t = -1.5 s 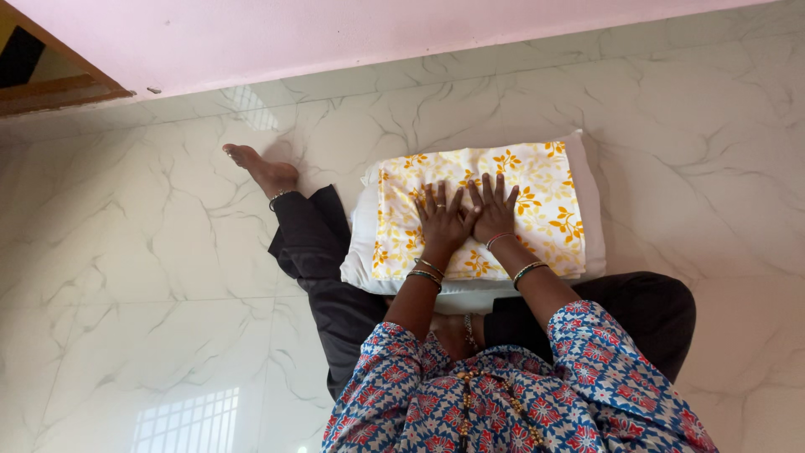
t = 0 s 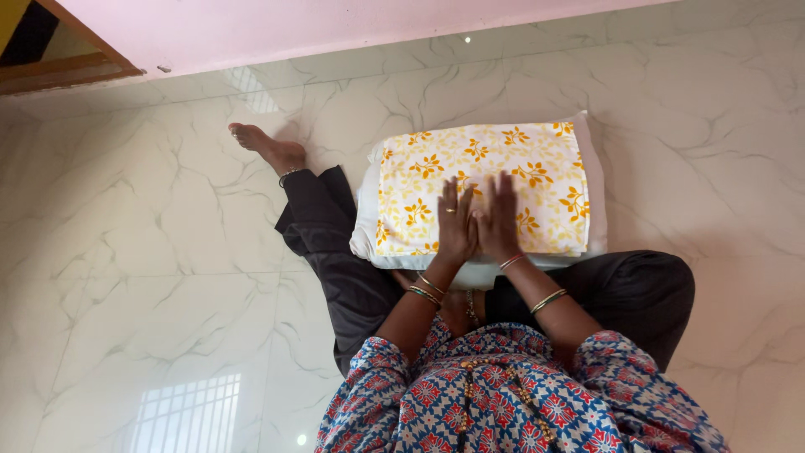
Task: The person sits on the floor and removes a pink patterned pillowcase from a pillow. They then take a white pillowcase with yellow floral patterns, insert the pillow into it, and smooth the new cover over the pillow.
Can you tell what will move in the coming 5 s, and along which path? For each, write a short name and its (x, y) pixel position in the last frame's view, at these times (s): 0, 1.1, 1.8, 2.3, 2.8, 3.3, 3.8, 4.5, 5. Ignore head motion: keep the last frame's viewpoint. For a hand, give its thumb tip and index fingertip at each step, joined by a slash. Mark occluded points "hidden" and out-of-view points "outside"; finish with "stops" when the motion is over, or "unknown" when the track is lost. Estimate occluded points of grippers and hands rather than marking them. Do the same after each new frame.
white pillowcase with yellow floral pattern: (482, 189) (482, 189) (482, 189) (481, 184) (480, 185) (482, 183) (483, 184) (492, 222) (486, 181)
left hand: (469, 214)/(462, 186) (400, 222)/(382, 209) (372, 225)/(375, 228) (383, 230)/(383, 238) (382, 232)/(381, 239) (384, 234)/(382, 241) (383, 238)/(377, 244) (301, 227)/(306, 231) (312, 122)/(306, 132)
right hand: (484, 206)/(500, 176) (551, 195)/(586, 186) (579, 222)/(579, 226) (570, 225)/(569, 231) (569, 229)/(573, 233) (573, 227)/(581, 228) (579, 233)/(585, 233) (696, 217)/(723, 190) (676, 87)/(681, 78)

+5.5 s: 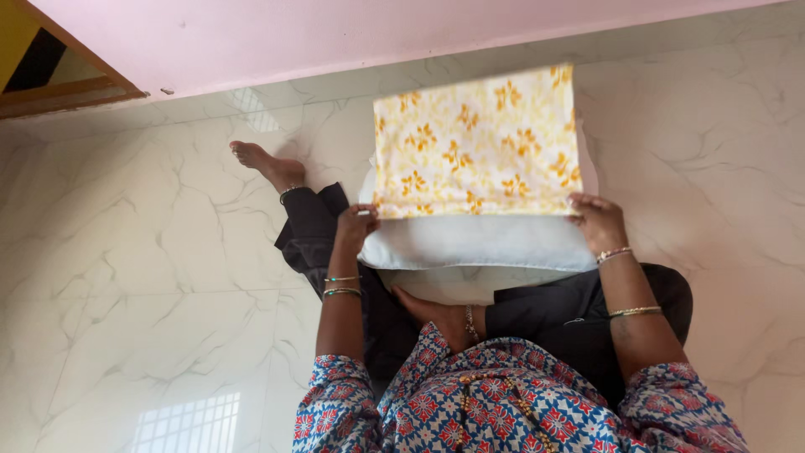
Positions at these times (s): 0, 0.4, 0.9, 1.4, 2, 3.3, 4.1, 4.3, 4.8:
white pillowcase with yellow floral pattern: (475, 147) (472, 176) (476, 190) (475, 187) (473, 188) stops
left hand: (375, 210)/(372, 204) (366, 213)/(366, 210) (374, 239)/(376, 235) (388, 225)/(386, 221) (445, 248)/(448, 232) (394, 248)/(395, 238) (435, 204)/(414, 183) (420, 202)/(396, 183) (477, 176)/(471, 155)
right hand: (577, 196)/(578, 190) (573, 222)/(569, 218) (568, 248)/(564, 246) (545, 231)/(544, 223) (499, 250)/(491, 229) (531, 258)/(529, 253) (501, 202)/(529, 182) (529, 192)/(566, 179) (469, 170)/(476, 156)

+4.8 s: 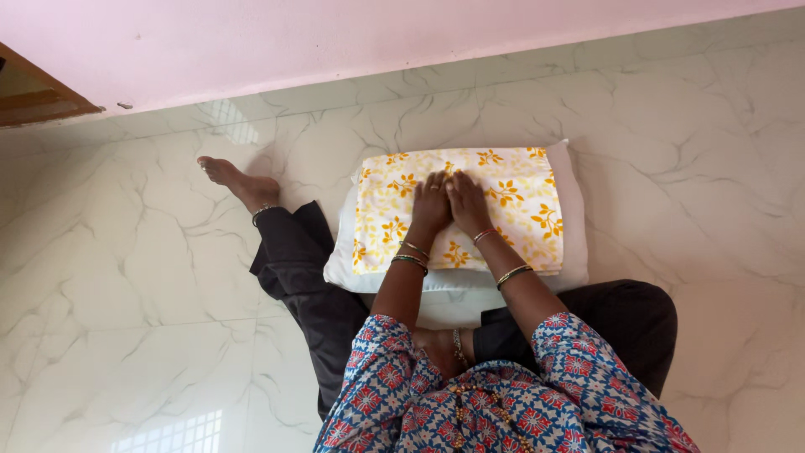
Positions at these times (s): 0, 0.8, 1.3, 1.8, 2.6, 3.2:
white pillowcase with yellow floral pattern: (458, 211) (458, 211) (458, 211) (456, 217) (462, 183) (466, 220)
left hand: (459, 193)/(452, 171) (443, 167)/(435, 149) (402, 169)/(373, 161) (382, 176)/(357, 171) (342, 219)/(339, 210) (366, 266)/(365, 255)
right hand: (450, 188)/(457, 172) (452, 169)/(455, 147) (497, 161)/(521, 149) (517, 170)/(539, 145) (591, 222)/(592, 214) (559, 270)/(560, 271)

